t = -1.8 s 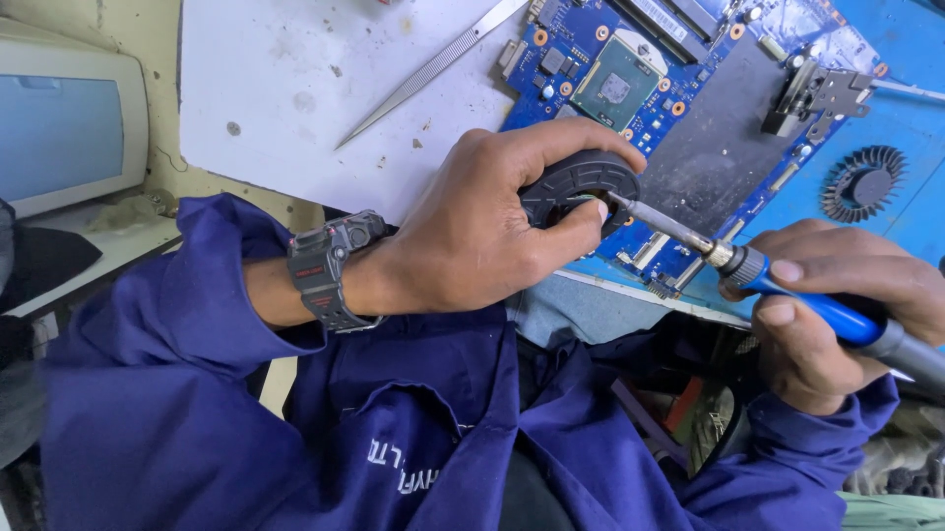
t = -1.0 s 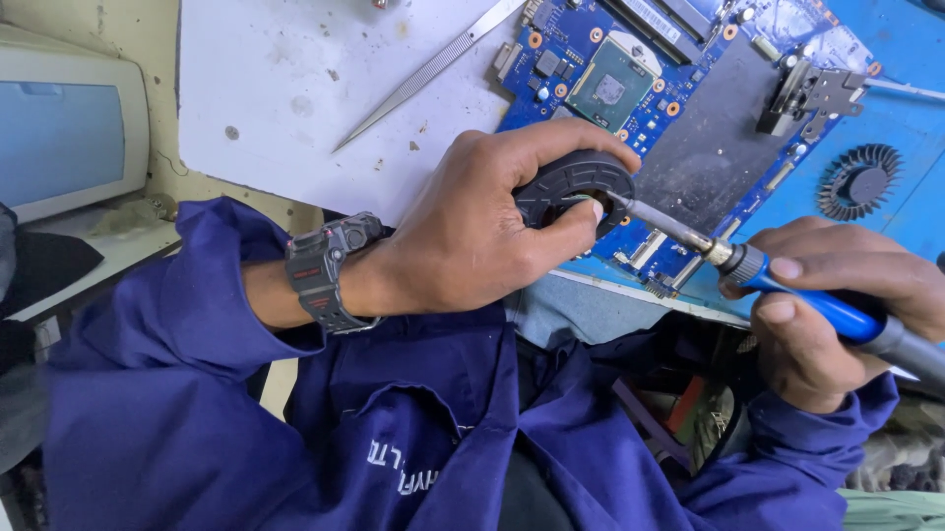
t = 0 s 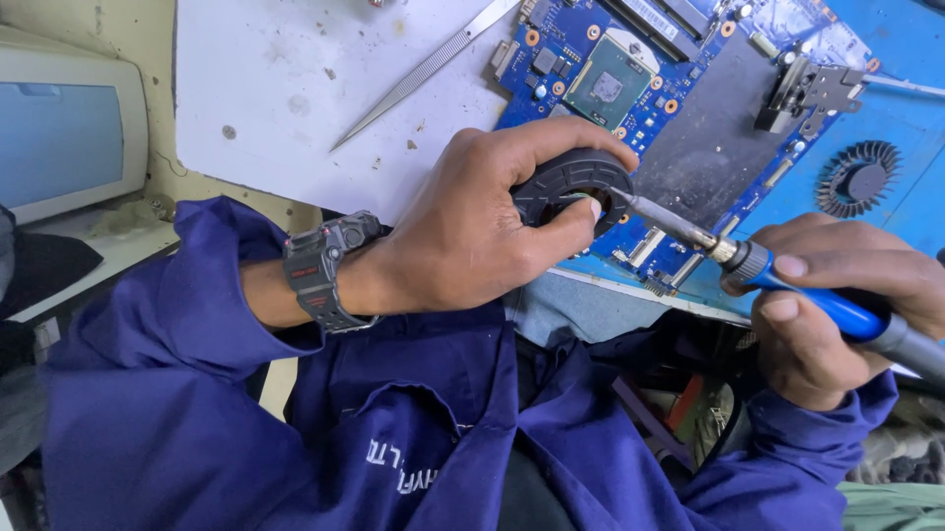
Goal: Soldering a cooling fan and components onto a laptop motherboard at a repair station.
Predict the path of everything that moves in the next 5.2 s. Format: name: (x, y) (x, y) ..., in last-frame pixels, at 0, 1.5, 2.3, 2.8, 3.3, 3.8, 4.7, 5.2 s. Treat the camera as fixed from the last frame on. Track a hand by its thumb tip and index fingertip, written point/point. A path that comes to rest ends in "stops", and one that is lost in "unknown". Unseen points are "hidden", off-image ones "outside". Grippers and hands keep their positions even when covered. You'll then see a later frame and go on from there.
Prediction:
black plastic fan housing with motor: (574, 184) (574, 189) (577, 191) (587, 196) (598, 201) (593, 209) (635, 267) (642, 269)
blue-handled soldering iron: (790, 286) (674, 256) (676, 257) (776, 252) (786, 242) (784, 243) (848, 207) (860, 190)
left hand: (594, 204)/(632, 166) (594, 205)/(634, 166) (596, 209)/(635, 170) (608, 208)/(648, 173) (626, 220)/(662, 177) (616, 225)/(659, 190) (578, 265)/(615, 300) (595, 312)/(706, 170)
right hand: (768, 289)/(781, 271) (605, 335)/(641, 306) (622, 336)/(651, 307) (697, 323)/(712, 296) (709, 316)/(724, 288) (708, 316)/(722, 284) (705, 296)/(790, 260) (697, 275)/(810, 240)

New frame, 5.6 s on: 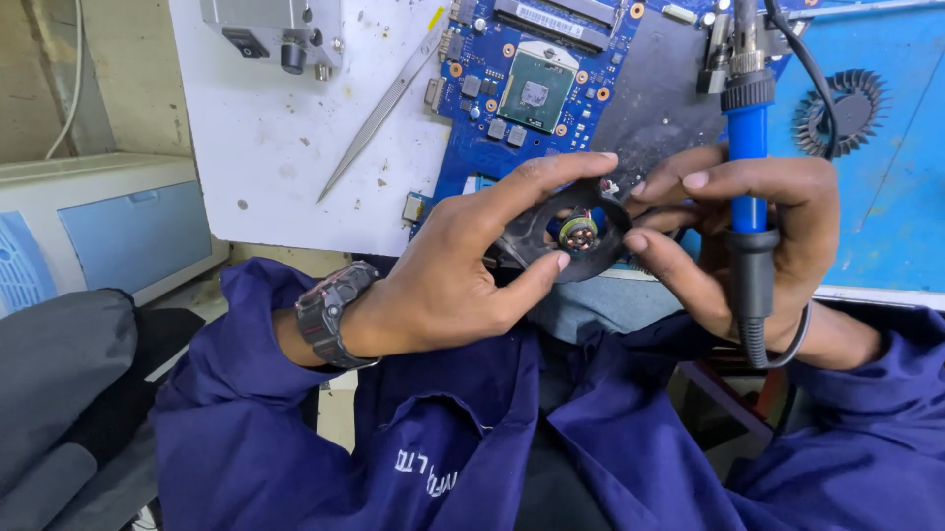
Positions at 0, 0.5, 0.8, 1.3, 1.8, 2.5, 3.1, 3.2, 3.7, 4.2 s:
black plastic fan housing with motor: (569, 233) (559, 213) (555, 209) stops
blue-handled soldering iron: (747, 127) (826, 270) (780, 262) (752, 258) (735, 259) (732, 268) stops
left hand: (562, 257)/(605, 159) (553, 247)/(608, 171) (549, 247)/(601, 165) (546, 216)/(601, 174) (537, 219)/(602, 174) (541, 227)/(597, 143) (544, 226)/(580, 142) (548, 225)/(578, 147) (552, 225)/(580, 153) (550, 228)/(581, 154)
right hand: (641, 236)/(710, 181) (865, 314)/(846, 259) (810, 277)/(795, 259) (774, 267)/(760, 251) (747, 270)/(740, 254) (752, 286)/(735, 259) (746, 284)/(722, 260) stops

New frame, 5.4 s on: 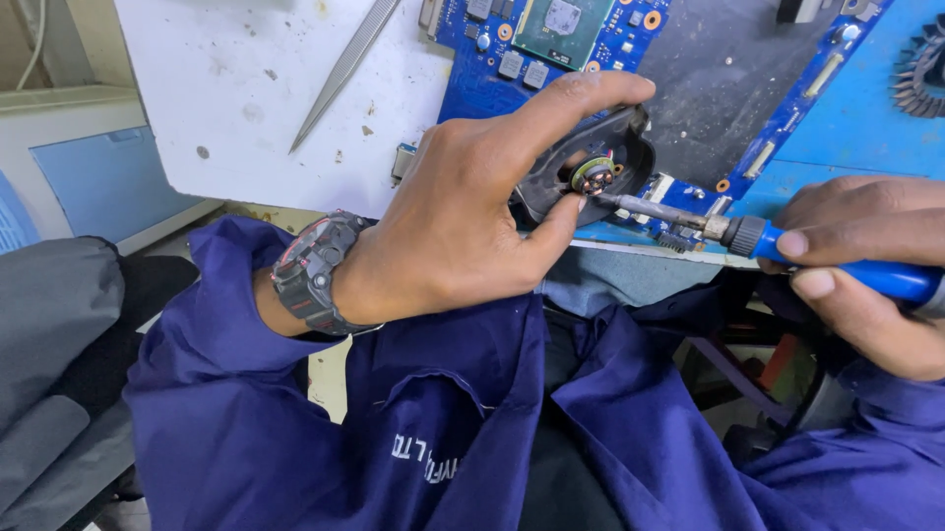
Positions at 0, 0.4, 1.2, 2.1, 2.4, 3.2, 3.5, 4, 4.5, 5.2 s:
black plastic fan housing with motor: (586, 170) (589, 171) (564, 188) (572, 185) (579, 181) (586, 181) (588, 182) (584, 175) (586, 180) (589, 181)
blue-handled soldering iron: (787, 248) (800, 251) (872, 271) (910, 265) (926, 240) (927, 230) (921, 228) (924, 225) (908, 228) (872, 249)
left hand: (577, 196)/(637, 96) (579, 196)/(643, 99) (572, 210)/(618, 105) (581, 216)/(616, 102) (585, 213)/(616, 88) (583, 245)/(629, 105) (589, 238)/(628, 116) (585, 234)/(615, 87) (583, 236)/(623, 102) (589, 243)/(640, 99)
right hand: (809, 271)/(783, 245) (820, 272)/(797, 248) (853, 286)/(829, 261) (881, 270)/(870, 245) (914, 251)/(892, 226) (908, 244)/(892, 215) (903, 240)/(885, 212) (905, 237)/(886, 208) (887, 238)/(874, 212) (857, 258)/(843, 226)

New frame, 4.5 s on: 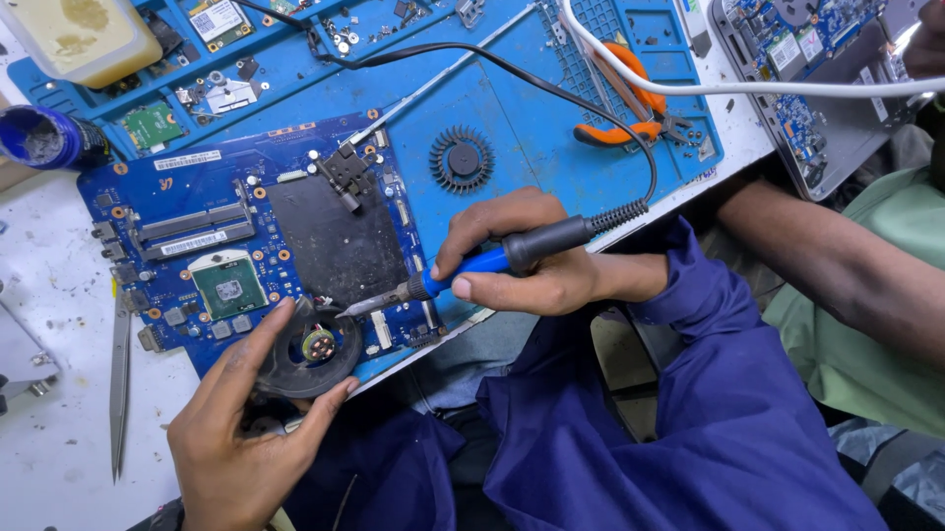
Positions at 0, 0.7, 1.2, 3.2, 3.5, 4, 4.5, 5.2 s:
black plastic fan housing with motor: (309, 353) (301, 357) (289, 339) (295, 332) (300, 315) stops
blue-handled soldering iron: (458, 271) (449, 296) (426, 272) (459, 184) (470, 190) (491, 196) (507, 209) (508, 223)
left hand: (347, 380)/(286, 302) (346, 386)/(282, 301) (345, 371)/(273, 286) (263, 312)/(255, 292) (353, 341)/(266, 260) (358, 342)/(271, 260) (355, 346)/(275, 259) (357, 350)/(281, 261)
right hand: (450, 285)/(437, 275) (441, 308)/(427, 294) (415, 299)/(398, 289) (440, 204)/(414, 184) (452, 212)/(428, 191) (479, 216)/(450, 195) (492, 238)/(469, 208) (494, 249)/(468, 224)

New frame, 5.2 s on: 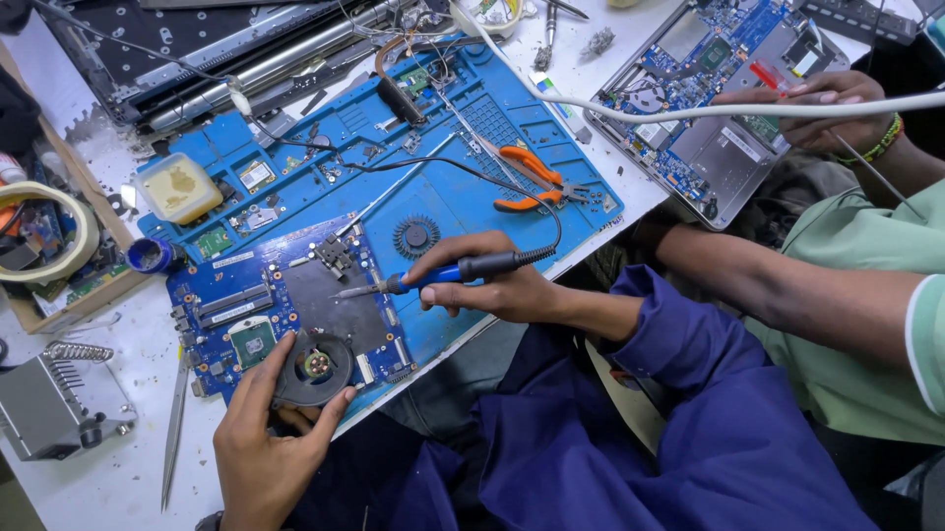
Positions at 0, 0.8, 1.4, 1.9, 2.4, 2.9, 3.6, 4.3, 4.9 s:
blue-handled soldering iron: (431, 277) (432, 280) (443, 262) (443, 264) (439, 267) (441, 266) (441, 258) (422, 287) (432, 287)
right hand: (422, 295)/(405, 281) (425, 299)/(405, 284) (439, 277)/(422, 262) (436, 281)/(420, 266) (436, 284)/(418, 270) (435, 283)/(417, 269) (434, 276)/(416, 252) (423, 296)/(404, 288) (415, 301)/(414, 290)

